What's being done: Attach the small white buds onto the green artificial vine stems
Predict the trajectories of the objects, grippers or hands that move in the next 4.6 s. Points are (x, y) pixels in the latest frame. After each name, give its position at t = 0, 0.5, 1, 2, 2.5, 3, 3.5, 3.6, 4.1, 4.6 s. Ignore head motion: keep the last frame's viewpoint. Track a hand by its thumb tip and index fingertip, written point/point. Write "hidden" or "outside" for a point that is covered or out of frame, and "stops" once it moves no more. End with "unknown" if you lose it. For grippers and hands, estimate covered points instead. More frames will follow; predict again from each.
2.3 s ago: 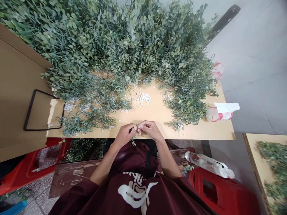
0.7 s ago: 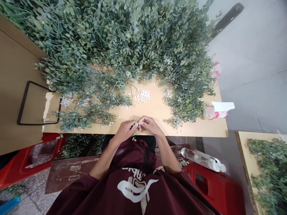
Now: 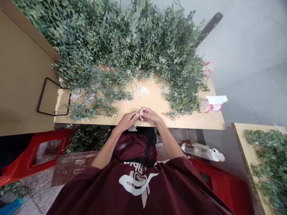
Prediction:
green artificial vine sprig: (135, 120) (138, 120) (137, 121) (134, 114) (134, 108) (139, 102) stops
small white bud: hidden hidden hidden hidden hidden (145, 95) (146, 98) (146, 98) stops
left hand: (139, 115)/(140, 118) (141, 118)/(140, 118) (140, 117)/(139, 118) (136, 109)/(136, 109) (139, 110)/(135, 101) (142, 102)/(141, 100) (142, 103)/(146, 99) (142, 102)/(145, 100) (143, 100)/(142, 103) (143, 99)/(142, 103)
right hand: (142, 114)/(141, 114) (143, 117)/(143, 116) (142, 119)/(142, 117) (139, 107)/(139, 105) (145, 94)/(144, 96) (145, 95)/(145, 96) (147, 98)/(146, 98) (147, 99)/(146, 99) stops

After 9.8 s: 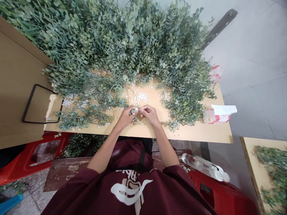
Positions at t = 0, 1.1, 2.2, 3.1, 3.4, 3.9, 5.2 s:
left hand: (138, 110)/(138, 113) (136, 114)/(133, 102) (140, 125)/(143, 124) (140, 123)/(141, 126) (140, 123)/(140, 127) (140, 121)/(141, 125) (125, 118)/(128, 111)
right hand: (141, 110)/(141, 111) (139, 105)/(138, 104) (145, 123)/(144, 122) (144, 121)/(143, 122) (143, 120)/(142, 122) (142, 120)/(142, 119) (165, 86)/(164, 80)

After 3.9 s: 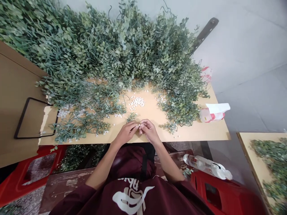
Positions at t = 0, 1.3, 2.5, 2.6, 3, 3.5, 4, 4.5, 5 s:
green artificial vine sprig: hidden (163, 89) (172, 110) (162, 118) (163, 133) (163, 132) (168, 129) (168, 136) (138, 136)
green artificial vine sprig: hidden hidden (160, 90) (148, 106) (152, 114) (150, 112) (148, 123) hidden hidden
left hand: (138, 127)/(140, 130) (124, 124)/(126, 117) (137, 120)/(138, 112) (140, 114)/(145, 113) (158, 116)/(153, 116) (156, 112)/(152, 111) (151, 122)/(149, 118) (116, 91)/(109, 77) (136, 130)/(135, 128)
right hand: (141, 125)/(140, 124) (160, 90)/(158, 84) (185, 108)/(174, 110) (175, 115)/(166, 116) (173, 133)/(165, 135) (164, 132)/(166, 125) (173, 122)/(166, 125) (175, 126)/(166, 134) (140, 133)/(132, 144)

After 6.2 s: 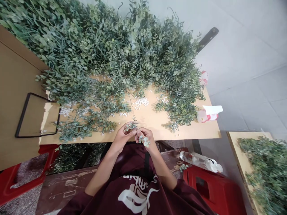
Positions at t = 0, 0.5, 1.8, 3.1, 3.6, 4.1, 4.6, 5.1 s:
green artificial vine sprig: (136, 131) (136, 129) (135, 131) (135, 136) (135, 135) (135, 134) (136, 130) (138, 125)
left hand: (136, 131)/(133, 122) (134, 130)/(133, 126) (135, 125)/(137, 126) (139, 129)/(140, 135) (139, 129)/(140, 135) (139, 129)/(139, 135) (140, 131)/(139, 126) (139, 127)/(141, 122)
right hand: (137, 131)/(136, 136) (137, 130)/(135, 135) (142, 117)/(142, 118) (140, 127)/(139, 128) (140, 127)/(139, 128) (139, 126)/(138, 126) (138, 110)/(136, 109) (147, 110)/(146, 112)

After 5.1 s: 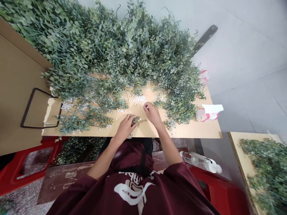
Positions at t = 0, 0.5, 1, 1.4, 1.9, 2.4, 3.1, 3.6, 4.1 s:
green artificial vine sprig: (135, 122) (134, 124) (130, 126) (129, 126) (129, 126) (129, 127) stops
small white bud: (146, 106) (141, 122) (140, 122) (138, 122) (138, 122) (137, 122) stops
left hand: (136, 123)/(137, 118) (134, 123)/(138, 119) (136, 123)/(137, 125) (135, 123)/(135, 126) (135, 122)/(135, 125) (136, 123)/(136, 127) (136, 125)/(137, 128) stops
right hand: (144, 107)/(143, 109) (143, 122)/(142, 120) (141, 123)/(140, 122) (139, 123)/(138, 123) (138, 122)/(138, 122) (138, 122)/(138, 123) (137, 124)/(139, 127) stops

